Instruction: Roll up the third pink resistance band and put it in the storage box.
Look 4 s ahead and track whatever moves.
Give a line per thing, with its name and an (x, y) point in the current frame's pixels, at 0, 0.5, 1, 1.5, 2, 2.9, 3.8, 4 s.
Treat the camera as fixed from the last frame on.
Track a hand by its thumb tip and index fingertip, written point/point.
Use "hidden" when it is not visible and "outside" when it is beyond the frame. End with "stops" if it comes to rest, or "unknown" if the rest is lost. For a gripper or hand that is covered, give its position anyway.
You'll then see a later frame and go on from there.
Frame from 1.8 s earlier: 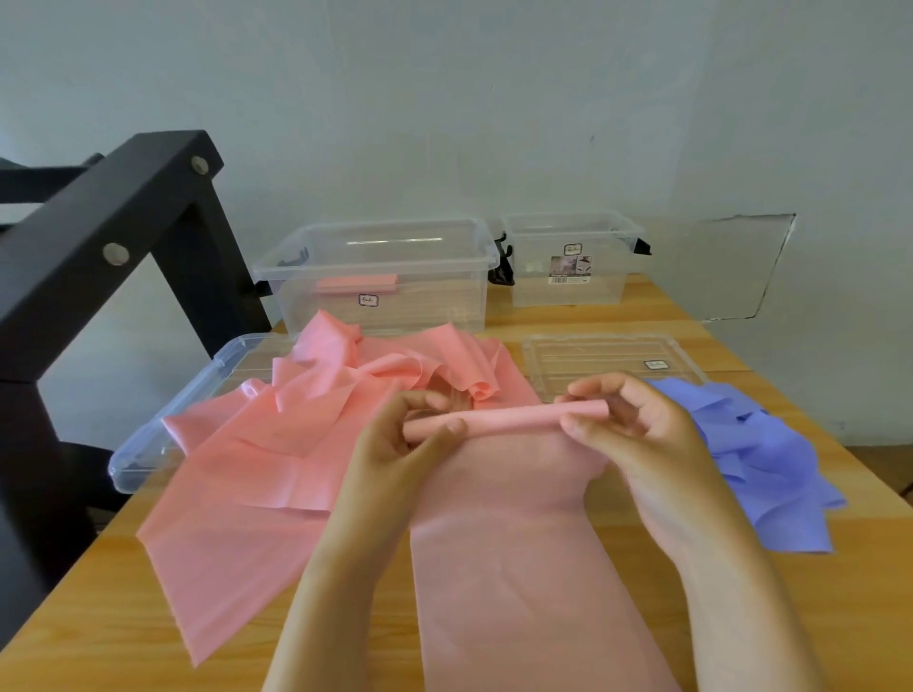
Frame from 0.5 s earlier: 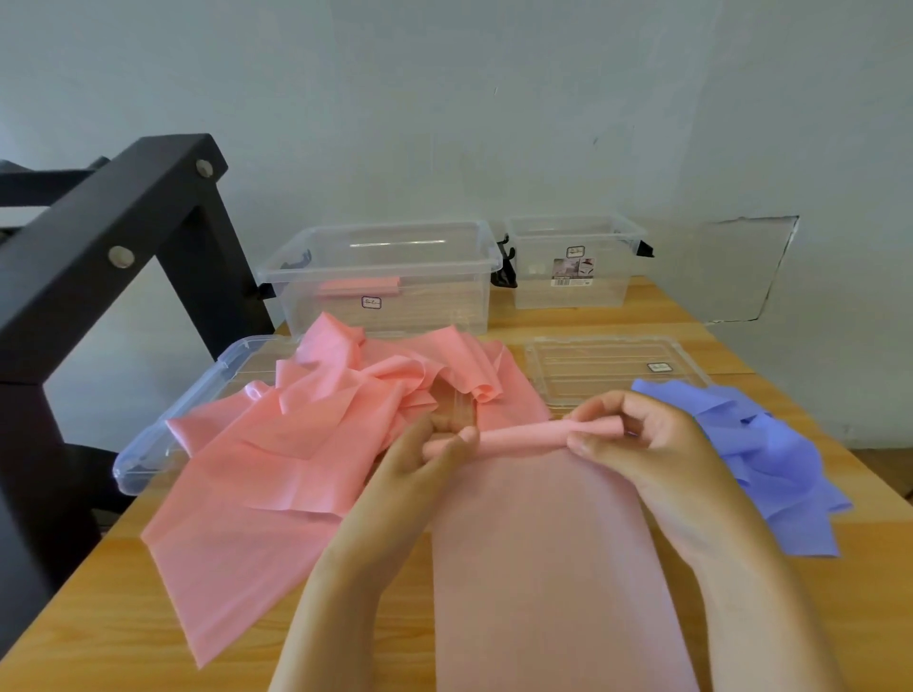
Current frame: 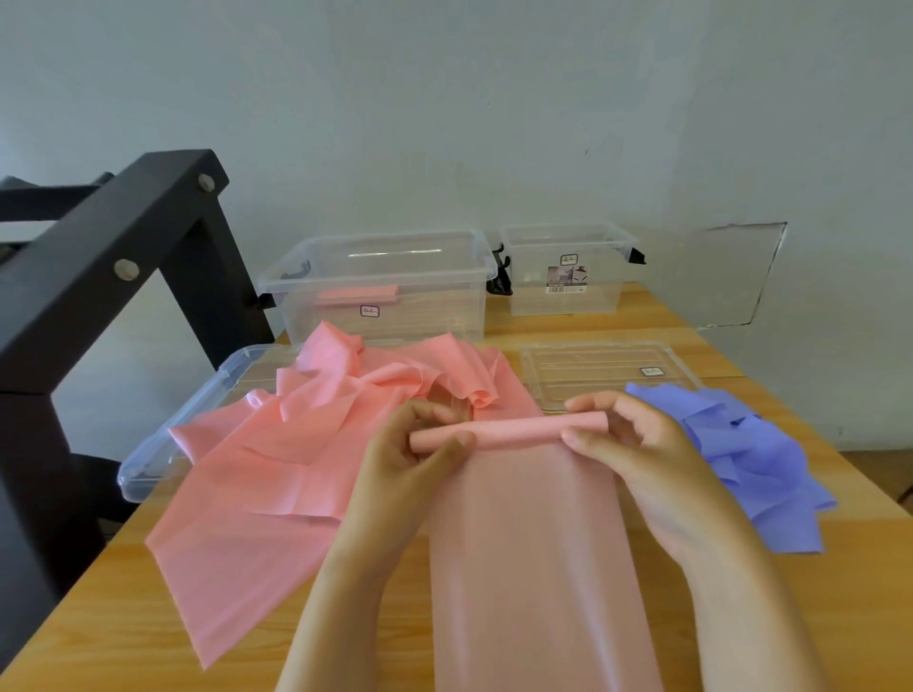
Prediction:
pink resistance band: (511, 444) (509, 399) (504, 112) outside outside (494, 367) (491, 397) (489, 399)
left hand: (471, 437)/(459, 427) (467, 388)/(456, 389) (442, 73)/(439, 74) outside outside (445, 360)/(447, 362) (436, 392)/(423, 368) (441, 386)/(433, 370)
right hand: (562, 434)/(561, 416) (553, 391)/(560, 369) (551, 95)/(566, 90) outside outside (529, 349)/(539, 327) (558, 380)/(576, 354) (563, 376)/(571, 357)

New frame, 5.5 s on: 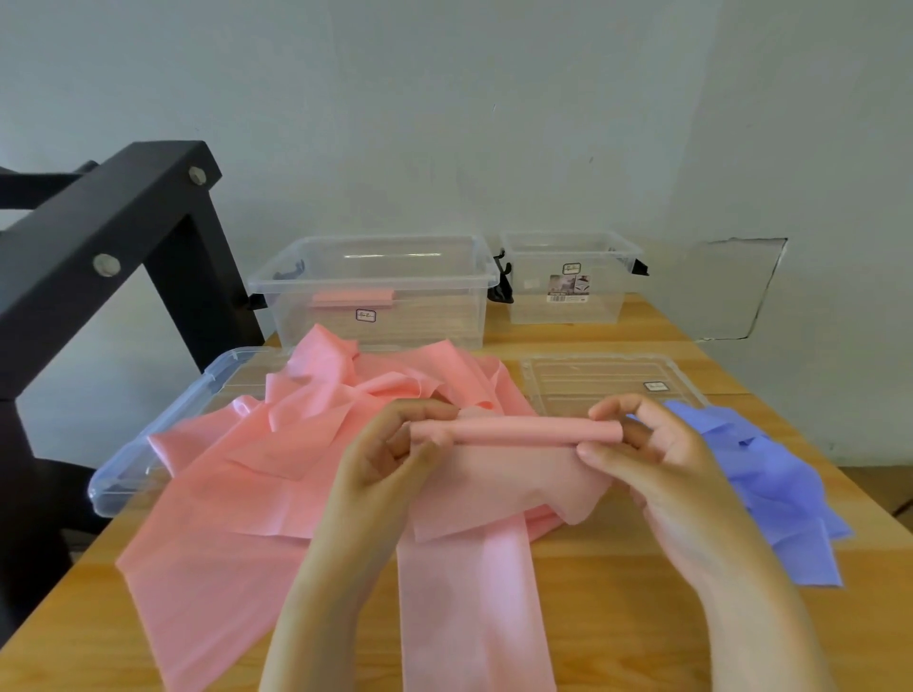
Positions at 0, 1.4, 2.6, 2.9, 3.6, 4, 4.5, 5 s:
pink resistance band: (514, 442) (498, 447) (501, 445) (500, 449) (487, 453) (485, 450) (489, 454) (489, 457)
left hand: (454, 433)/(460, 423) (454, 445)/(431, 408) (459, 434)/(450, 429) (452, 434)/(449, 422) (457, 452)/(434, 421) (463, 451)/(428, 419) (461, 443)/(435, 421) (451, 445)/(437, 424)
right hand: (576, 446)/(592, 423) (548, 457)/(556, 431) (556, 453)/(563, 423) (554, 451)/(557, 423) (547, 443)/(546, 431) (548, 439)/(545, 420) (547, 442)/(550, 430) (550, 440)/(551, 426)

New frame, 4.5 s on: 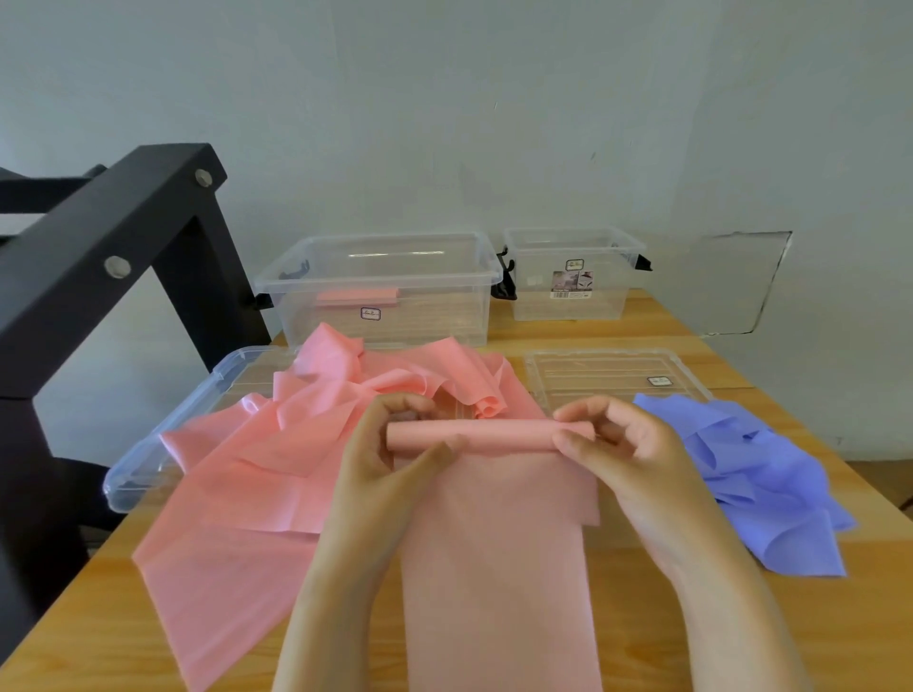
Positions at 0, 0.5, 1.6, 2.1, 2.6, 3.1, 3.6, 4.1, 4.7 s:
pink resistance band: (494, 448) (494, 451) (528, 351) outside outside outside (512, 285) (492, 362) (485, 396)
left hand: (466, 438)/(441, 416) (456, 439)/(442, 419) (470, 327)/(444, 295) outside outside outside (466, 266)/(458, 265) (445, 332)/(438, 339) (450, 382)/(434, 373)
right hand: (551, 436)/(554, 424) (554, 434)/(555, 420) (613, 321)/(615, 304) outside unknown

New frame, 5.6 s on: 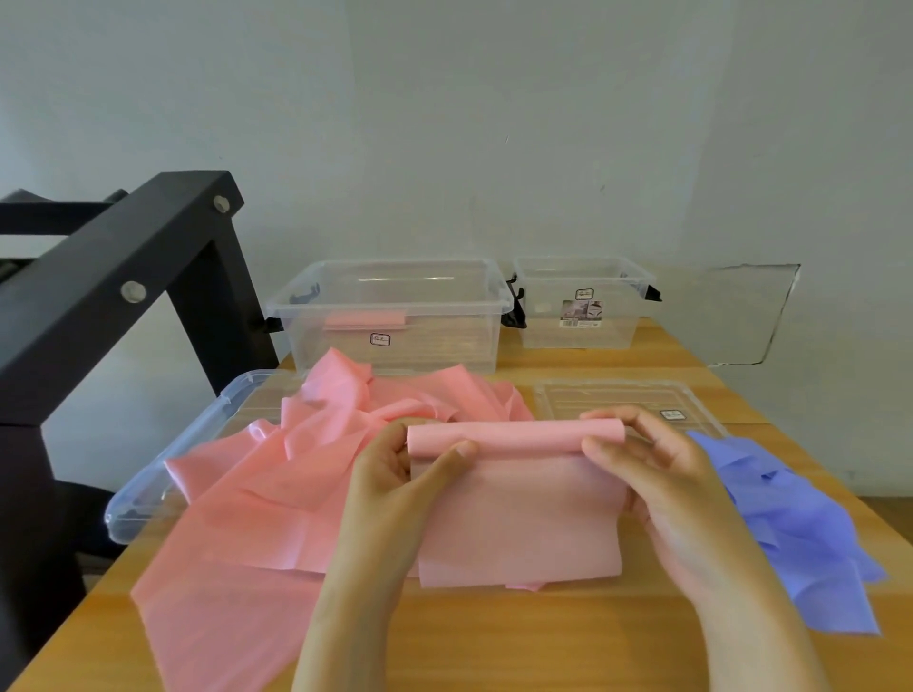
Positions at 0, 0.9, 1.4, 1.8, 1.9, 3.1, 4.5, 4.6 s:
right hand: (583, 439)/(582, 424) (562, 452)/(565, 422) (560, 451)/(576, 409) (572, 445)/(580, 411) (575, 446)/(568, 414) (560, 447)/(572, 410) (584, 440)/(576, 411) (569, 437)/(574, 403)

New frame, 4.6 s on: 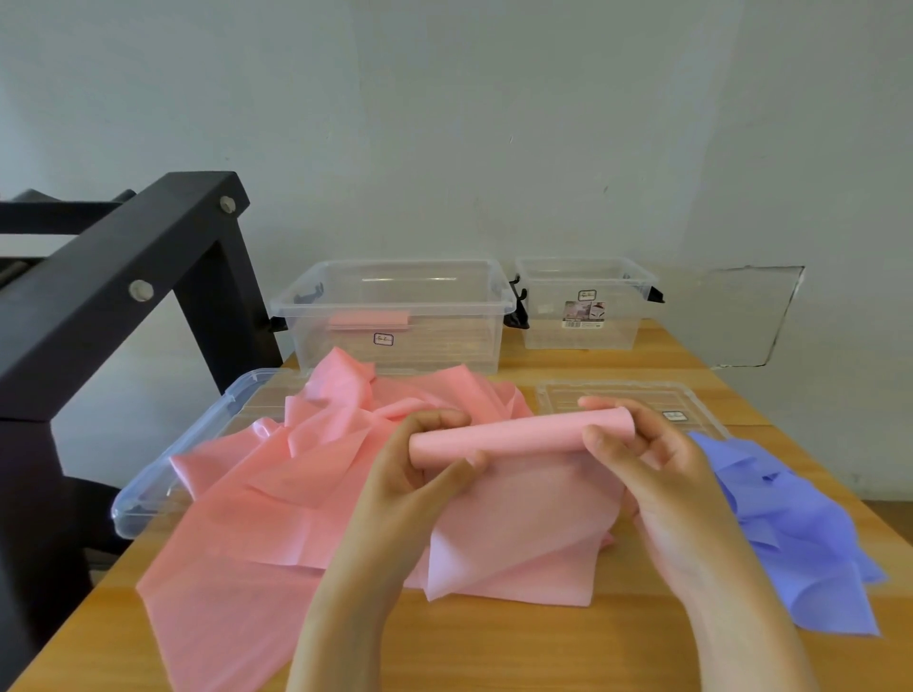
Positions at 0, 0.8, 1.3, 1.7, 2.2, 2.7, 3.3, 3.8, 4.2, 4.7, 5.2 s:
pink resistance band: (522, 448) (513, 448) (520, 449) (516, 455) (511, 440) (509, 454) (528, 449) (513, 445) stops
left hand: (484, 461)/(470, 432) (481, 452)/(433, 410) (473, 437)/(455, 415) (469, 441)/(452, 415) (476, 458)/(447, 419) (431, 439)/(448, 445) (504, 486)/(489, 453) (475, 452)/(465, 435) (471, 439)/(459, 430) (432, 411)/(457, 427) (461, 429)/(455, 418)
right hand: (570, 436)/(576, 402) (573, 447)/(589, 405) (585, 454)/(592, 420) (566, 459)/(584, 429) (591, 428)/(603, 418) (581, 455)/(603, 429) (620, 438)/(625, 418) (623, 440)/(617, 424) (614, 444)/(617, 429) (576, 452)/(604, 428) (584, 444)/(594, 415)

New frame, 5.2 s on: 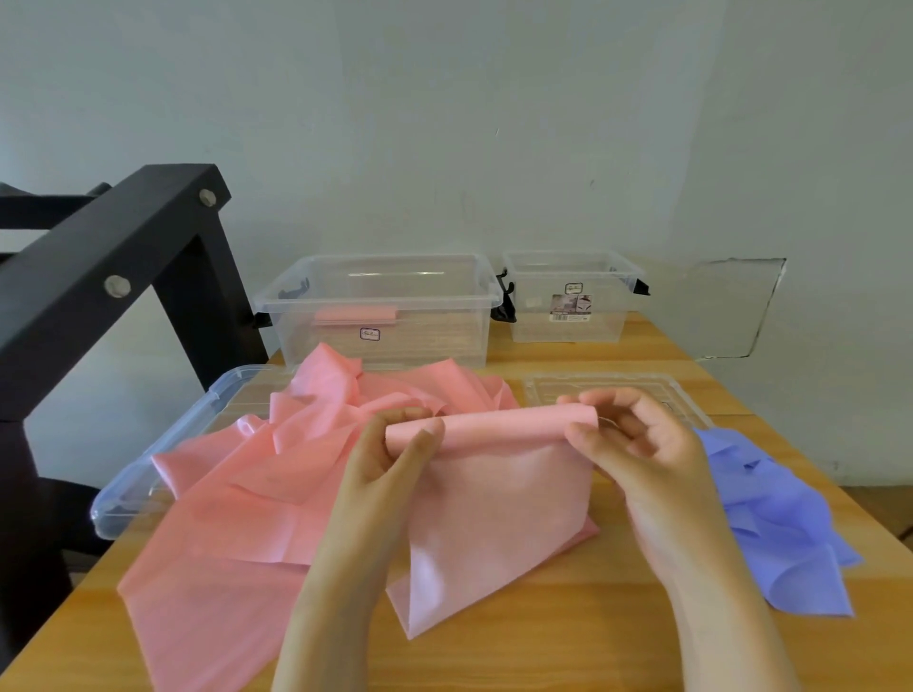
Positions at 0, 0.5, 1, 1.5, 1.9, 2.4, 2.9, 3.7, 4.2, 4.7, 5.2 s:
pink resistance band: (494, 442) (496, 461) (495, 451) (498, 459) (491, 448) (499, 451) (503, 450) (475, 424) (463, 414) (467, 364) (446, 308)
left hand: (445, 422)/(440, 412) (460, 433)/(446, 428) (465, 439)/(446, 417) (455, 426)/(444, 417) (460, 455)/(426, 417) (462, 443)/(442, 423) (452, 440)/(449, 424) (424, 415)/(436, 405) (390, 406)/(364, 382) (382, 374)/(318, 317) (391, 303)/(400, 304)
right hand: (567, 435)/(578, 406) (556, 442)/(568, 414) (559, 447)/(567, 414) (544, 453)/(566, 424) (551, 453)/(553, 423) (541, 447)/(558, 423) (555, 440)/(560, 425) (537, 423)/(552, 393) (530, 412)/(561, 384) (576, 368)/(599, 347) (512, 312)/(524, 298)

